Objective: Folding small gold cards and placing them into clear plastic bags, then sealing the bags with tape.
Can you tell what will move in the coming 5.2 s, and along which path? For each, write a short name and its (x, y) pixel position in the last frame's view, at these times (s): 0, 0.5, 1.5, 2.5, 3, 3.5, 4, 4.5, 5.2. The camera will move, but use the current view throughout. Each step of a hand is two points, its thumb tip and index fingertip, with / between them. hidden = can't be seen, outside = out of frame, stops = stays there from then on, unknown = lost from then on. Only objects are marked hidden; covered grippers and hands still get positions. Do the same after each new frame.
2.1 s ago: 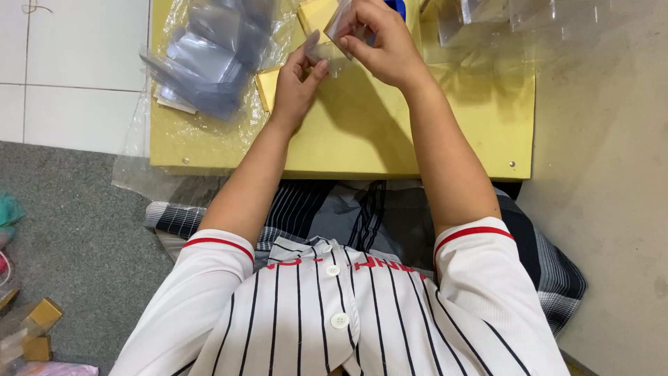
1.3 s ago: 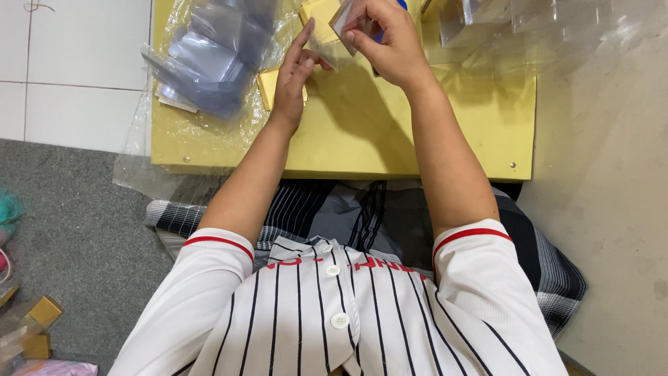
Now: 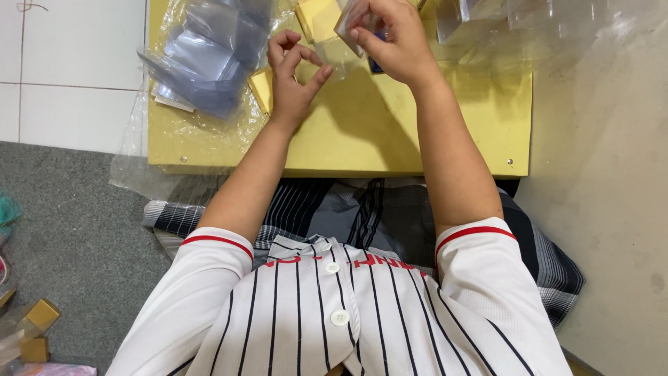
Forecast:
folded gold card with white inside: (348, 24) (343, 16) (334, 25) (329, 20) (331, 18) (338, 17) (340, 23) (348, 32) (347, 27)
clear plastic sleeve: (334, 55) (336, 45) (320, 48) (322, 52) (322, 51) (323, 51) (326, 55) (333, 59) (333, 56)
left hand: (333, 67)/(316, 68) (326, 66)/(315, 62) (326, 78)/(328, 61) (321, 75)/(323, 53) (320, 72)/(321, 56) (321, 71)/(321, 57) (325, 71)/(324, 59) (334, 73)/(333, 70) (335, 69)/(332, 72)
right hand: (355, 35)/(353, 26) (350, 33)/(349, 19) (338, 60)/(333, 34) (335, 58)/(335, 41) (343, 47)/(337, 41) (339, 48)/(343, 40) (342, 51)/(347, 41) (349, 53)/(353, 44) (348, 48)/(353, 41)

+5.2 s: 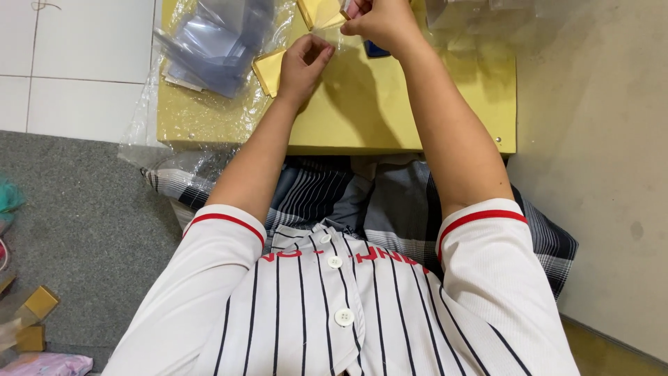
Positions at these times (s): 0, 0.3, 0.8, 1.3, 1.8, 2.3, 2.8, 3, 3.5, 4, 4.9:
folded gold card with white inside: (345, 8) (349, 16) (354, 2) outside (383, 12) (389, 16) (380, 16) (374, 17) (375, 13) (373, 12) (341, 15)
clear plastic sleeve: (332, 38) (335, 39) (339, 37) (346, 35) (346, 31) (353, 34) (351, 36) (348, 37) (348, 34) (349, 40) (344, 53)
left hand: (334, 51)/(331, 54) (334, 51)/(331, 54) (336, 54)/(332, 58) (332, 57)/(323, 48) (333, 65)/(319, 26) (344, 63)/(340, 25) (347, 60)/(343, 21) (346, 61)/(344, 19) (343, 60)/(345, 24) (346, 63)/(345, 22) (348, 67)/(334, 16)
right hand: (347, 30)/(352, 22) (347, 31)/(356, 29) (354, 32)/(357, 20) (366, 27)/(368, 19) (368, 46)/(370, 37) (369, 44)/(371, 35) (360, 46)/(361, 38) (357, 47)/(358, 37) (358, 48)/(357, 37) (362, 44)/(359, 38) (360, 39)/(351, 35)

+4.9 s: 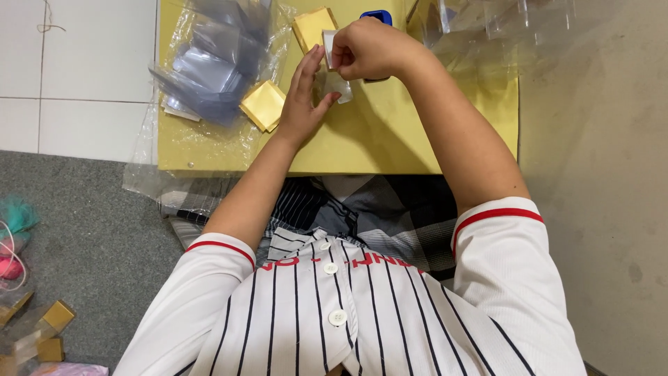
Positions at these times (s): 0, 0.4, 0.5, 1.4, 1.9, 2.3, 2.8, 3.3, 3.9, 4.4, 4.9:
folded gold card with white inside: (331, 48) (331, 50) (331, 50) (335, 56) (335, 60) (336, 59) (332, 64) (336, 68) (330, 62) (323, 46) (334, 39)
left hand: (340, 96)/(324, 50) (341, 100)/(328, 51) (341, 99)/(329, 52) (338, 99)/(332, 60) (339, 100)/(330, 63) (339, 101)/(331, 64) (338, 96)/(332, 72) (335, 91)/(329, 86) (326, 85)/(323, 83) (321, 71)/(317, 70) (333, 61)/(331, 60)
right hand: (350, 71)/(341, 67) (349, 73)/(342, 67) (347, 73)/(342, 67) (350, 77)/(348, 70) (350, 78)/(349, 78) (349, 82)/(349, 77) (344, 86)/(343, 84) (353, 86)/(356, 85) (352, 75)/(357, 57) (385, 50)/(384, 58) (381, 48)/(379, 57)

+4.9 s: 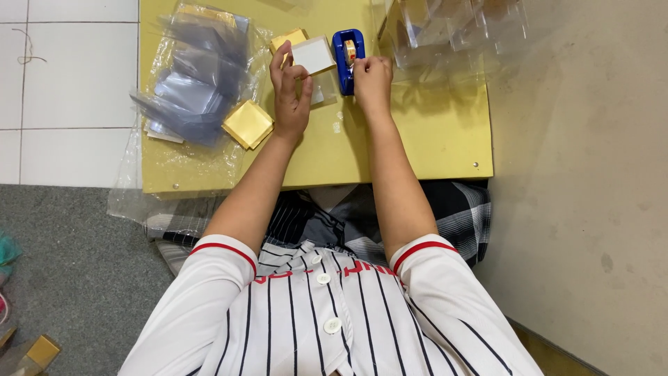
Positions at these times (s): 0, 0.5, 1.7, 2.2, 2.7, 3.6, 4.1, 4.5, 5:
blue tape dispenser: (350, 61) (345, 63) (350, 74) (353, 82) (352, 80) (345, 88) stops
right hand: (359, 61)/(357, 69) (357, 64)/(357, 78) (366, 72)/(362, 70) (366, 73)/(360, 74) (364, 77)/(359, 84) (360, 89)/(362, 97) (360, 90)/(361, 95) (362, 91)/(364, 99) (340, 75)/(344, 74)

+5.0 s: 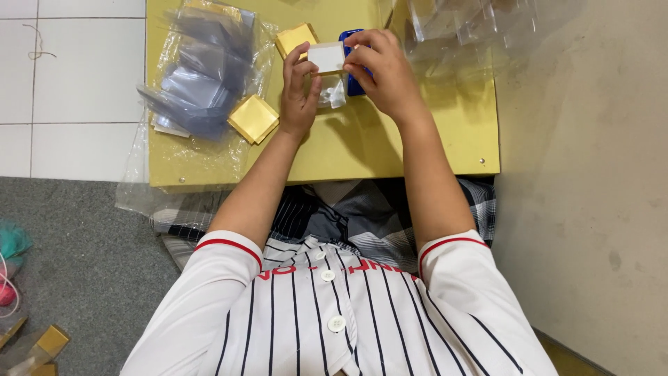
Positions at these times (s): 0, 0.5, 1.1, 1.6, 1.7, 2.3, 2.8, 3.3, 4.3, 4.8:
folded gold card with white inside: (327, 57) (319, 60) (320, 60) (321, 61) (322, 61) (325, 64) (327, 66) (329, 67) (327, 67) (348, 44)
clear plastic sleeve: (332, 91) (333, 93) (333, 94) (334, 95) (334, 95) (333, 97) (333, 98) (332, 99) (334, 100) (329, 75)
left hand: (321, 77)/(318, 69) (324, 76)/(321, 64) (325, 77)/(321, 64) (325, 77)/(321, 67) (326, 77)/(321, 69) (327, 81)/(322, 74) (327, 84)/(319, 80) (327, 84)/(321, 79) (330, 87)/(324, 82) (352, 101)/(306, 52)
right hand: (346, 67)/(351, 66) (334, 65)/(333, 62) (332, 65)/(336, 63) (335, 68)/(337, 64) (338, 68)/(338, 63) (342, 78)/(343, 75) (338, 82)/(339, 79) (335, 86)/(334, 82) (333, 84)/(337, 84) (350, 69)/(355, 69)

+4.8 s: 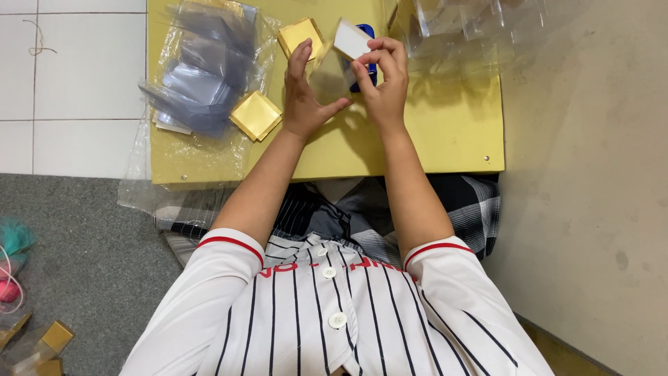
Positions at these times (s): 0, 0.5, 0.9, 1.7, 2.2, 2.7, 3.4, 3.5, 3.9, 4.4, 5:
folded gold card with white inside: (352, 40) (337, 29) (336, 28) (319, 57) stops
clear plastic sleeve: (332, 71) (331, 65) (331, 64) (331, 88) (327, 85) stops
left hand: (355, 98)/(309, 48) (326, 85)/(299, 43) (325, 84)/(309, 46) (316, 73)/(306, 59) (313, 68)/(301, 57) stops
right hand: (354, 65)/(359, 66) (353, 52)/(351, 37) (355, 45)/(357, 42) (338, 60)/(337, 59) (369, 59)/(370, 59) (368, 62)/(365, 69) (371, 61)/(365, 65) (372, 61)/(367, 66) (370, 65)/(368, 71) (368, 76)/(363, 80) (367, 80)/(365, 85)

